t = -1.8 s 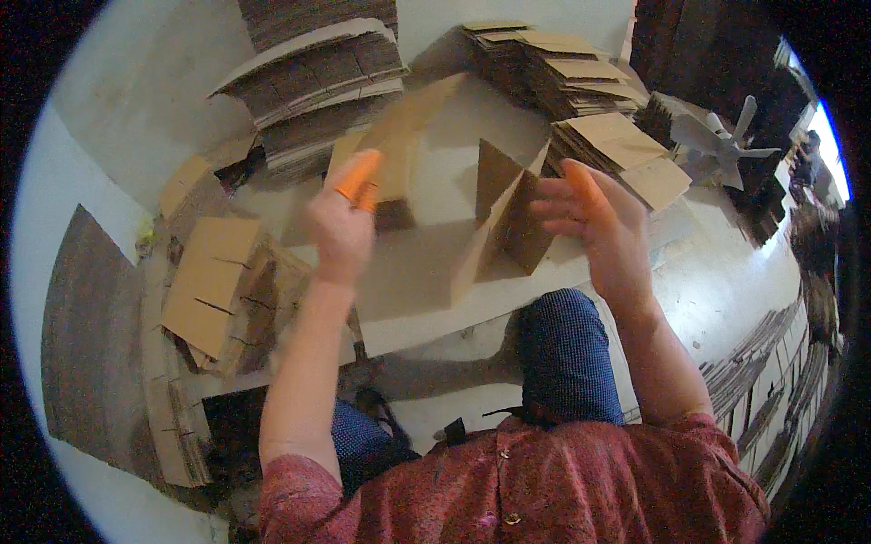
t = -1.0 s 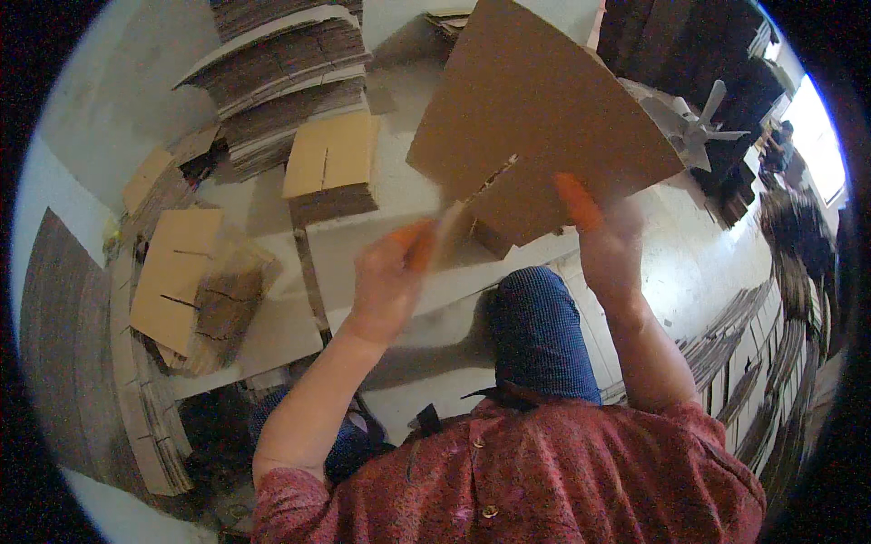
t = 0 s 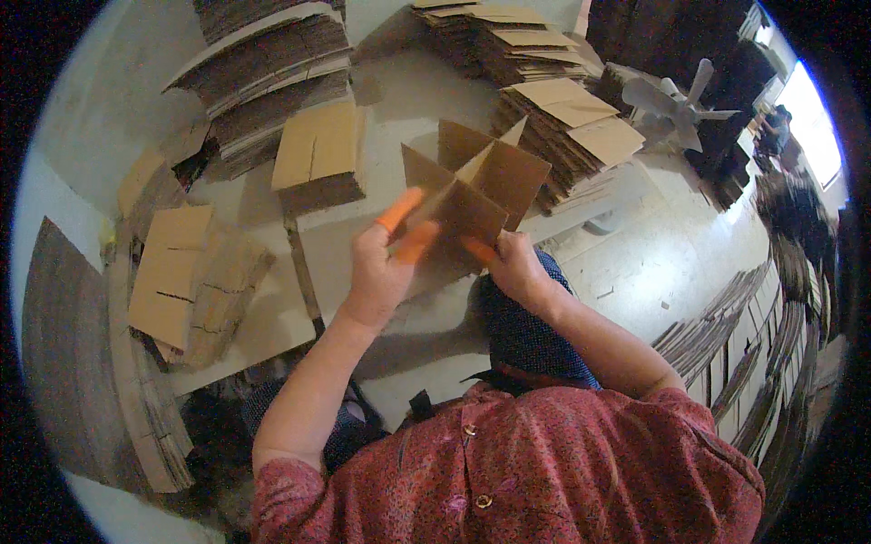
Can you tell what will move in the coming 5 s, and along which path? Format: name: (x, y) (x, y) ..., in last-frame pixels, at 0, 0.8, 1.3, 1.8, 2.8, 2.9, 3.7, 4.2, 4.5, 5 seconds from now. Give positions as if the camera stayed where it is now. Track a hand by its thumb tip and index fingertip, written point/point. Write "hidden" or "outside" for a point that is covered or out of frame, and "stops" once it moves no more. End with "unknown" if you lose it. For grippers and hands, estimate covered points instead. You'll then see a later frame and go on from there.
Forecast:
single-slot cardboard sheet: (495, 166) (555, 34) (574, 110) stops
long two-slot cardboard sheet: (460, 184) (537, 6) (545, 92) stops
single-slot cardboard sheet: (452, 211) (587, 72) (615, 137) (609, 140) stops
single-slot cardboard sheet: (317, 143) (317, 143) (317, 143) (311, 136) (468, 234) (468, 235) (465, 190) (442, 195) (452, 181) (472, 183)
long two-slot cardboard sheet: (169, 272) (169, 272) (169, 272) (169, 272) (162, 265) (163, 264) (411, 284) (419, 211) (430, 201) (446, 186)
single-slot cardboard sheet: hidden hidden hidden hidden (313, 147) (313, 147) (313, 147) (313, 147) (307, 148) (424, 101)
left hand: (426, 222)/(418, 198) (451, 252)/(441, 214) (330, 183)/(316, 153) (310, 161)/(311, 148) (177, 266)/(169, 274) (173, 265)/(165, 273) (415, 251)/(413, 240) (342, 187)/(327, 171) (318, 180)/(312, 165) (372, 178)/(385, 142)
right hand: (475, 241)/(476, 231) (597, 138)/(586, 93) (557, 148)/(564, 128) (454, 242)/(453, 227) (489, 262)/(492, 262) (490, 263)/(493, 262) (488, 236)/(487, 224) (465, 220)/(471, 220) (474, 202)/(472, 196) (551, 196)/(553, 171)

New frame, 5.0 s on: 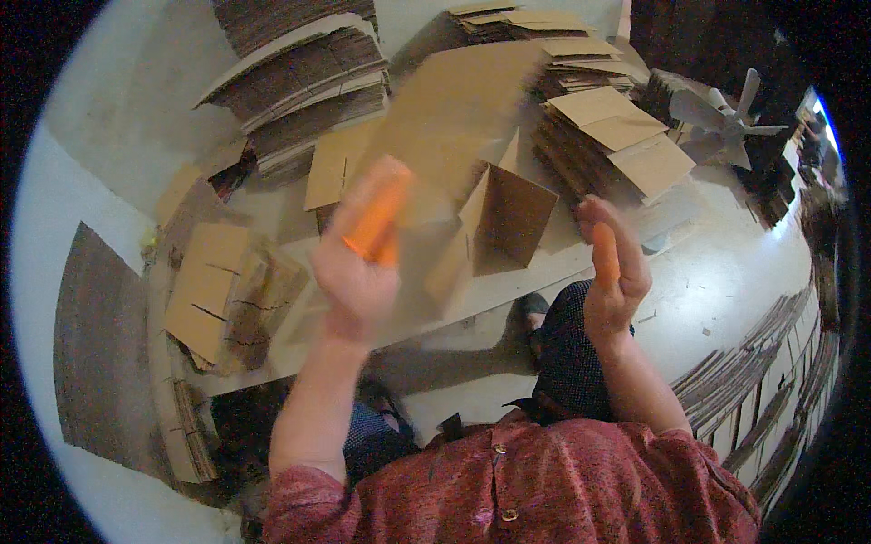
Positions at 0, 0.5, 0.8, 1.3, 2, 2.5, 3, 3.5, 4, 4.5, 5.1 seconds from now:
single-slot cardboard sheet: (514, 215) (514, 215) (513, 252) (524, 228) (539, 195) (522, 193) (527, 206) (651, 70) (624, 125) stops
long two-slot cardboard sheet: (468, 231) (468, 231) (472, 244) (476, 252) (500, 218) (489, 220) (525, 175) (620, 29) (592, 105) stops
single-slot cardboard sheet: (446, 129) (612, 152) (571, 136) (551, 149) (482, 244) (493, 257) (542, 248) (697, 130) (666, 157) (654, 164) (654, 164)
single-slot cardboard sheet: (338, 163) (338, 163) (338, 163) (338, 163) (338, 163) (338, 163) (338, 163) (338, 163) (338, 163) (341, 160) (377, 166)
left hand: (392, 214)/(404, 177) (496, 316)/(474, 261) (463, 286)/(450, 258) (458, 288)/(457, 266) (468, 287)/(467, 268) (405, 261)/(432, 223) (550, 305)/(542, 247) (480, 287)/(461, 257) (434, 272)/(419, 244) (359, 198)/(355, 176) (384, 214)/(387, 194)
right hand: (589, 234)/(593, 204) (655, 226)/(646, 195) (614, 209)/(602, 190) (586, 206)/(583, 210) (518, 276)/(518, 268) (593, 203)/(610, 173) (535, 274)/(526, 244) (658, 143)/(651, 100) (596, 173)/(601, 142) (460, 315)/(456, 298) (485, 255)/(468, 256)

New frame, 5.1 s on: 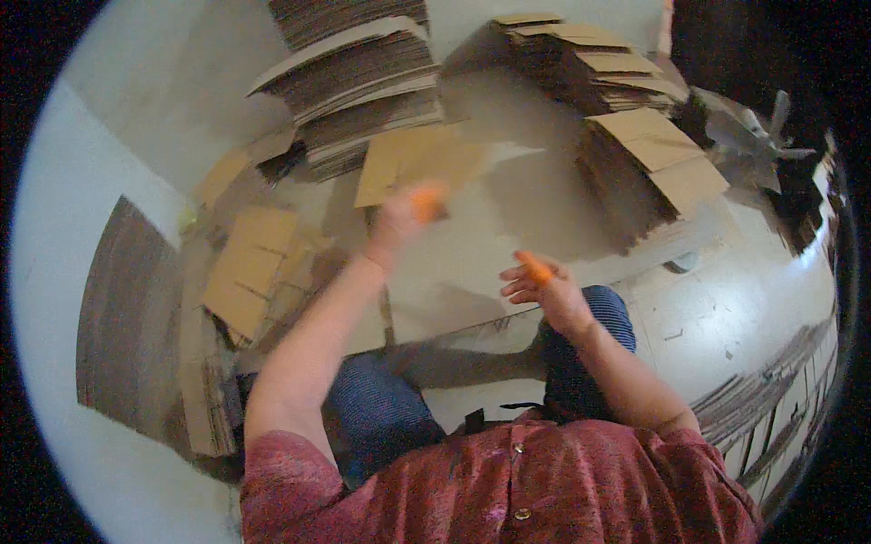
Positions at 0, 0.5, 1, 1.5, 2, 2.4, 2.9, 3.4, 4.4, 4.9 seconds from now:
single-slot cardboard sheet: (442, 166) (509, 261) (489, 249) (507, 189) (523, 210) (505, 235) (550, 202) (546, 209) stops
long two-slot cardboard sheet: (249, 269) (247, 270) (261, 245) (398, 305) (468, 288) (488, 274) (527, 221) (524, 229) stops
single-slot cardboard sheet: hidden (401, 168) (401, 168) (401, 168) (401, 168) (401, 168) (401, 168) (409, 166) (392, 124) (606, 151)
left hand: (439, 213)/(443, 194) (287, 275)/(260, 265) (273, 248)/(268, 256) (413, 263)/(414, 250) (475, 274)/(480, 258) (478, 269)/(483, 261) (414, 198)/(407, 170) (398, 184)/(394, 184) (381, 153)/(386, 145) (496, 256)/(477, 210)
right hand: (532, 259)/(515, 259) (538, 270)/(531, 264) (517, 291)/(513, 268) (526, 253)/(522, 233) (541, 254)/(538, 249) (546, 273)/(547, 273) (556, 238)/(557, 234) (637, 222)/(634, 192) (585, 204)/(568, 192) (626, 195)/(619, 171)

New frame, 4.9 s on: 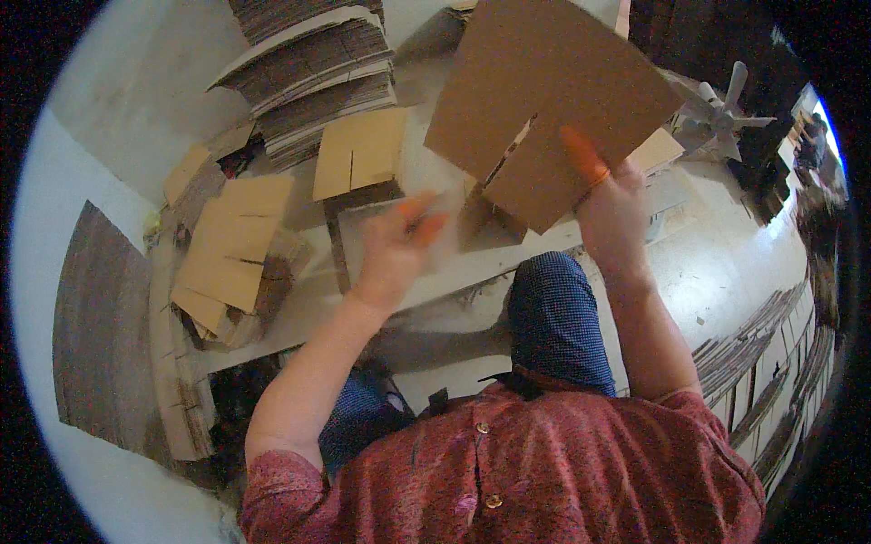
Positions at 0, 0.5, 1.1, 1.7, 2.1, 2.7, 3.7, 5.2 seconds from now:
single-slot cardboard sheet: (498, 218) (498, 218) (498, 218) (554, 125) (623, 120) (617, 112) stops
long two-slot cardboard sheet: (470, 211) (470, 216) (492, 191) (545, 75) (591, 98) stops
single-slot cardboard sheet: (547, 106) (502, 176) (484, 217) (580, 196) (662, 150) (648, 147) stops
single-slot cardboard sheet: (359, 152) (359, 152) (359, 152) (359, 152) (359, 152) (355, 139) (466, 188) (489, 181)
long two-slot cardboard sheet: (234, 241) (234, 241) (234, 241) (234, 241) (234, 241) (234, 241) (338, 288) (462, 199)
left hand: (449, 222)/(428, 179) (450, 227)/(449, 210) (395, 212)/(420, 189) (512, 268)/(494, 214) (378, 192)/(365, 158) (351, 157)/(349, 153) (353, 247)/(348, 250) (359, 170)/(351, 153)
right hand: (573, 149)/(564, 128) (517, 215)/(509, 209) (554, 223)/(561, 200) (587, 195)/(585, 163) (618, 149)/(614, 128) (476, 255)/(475, 243) (489, 247)/(484, 226) (515, 189)/(526, 170)

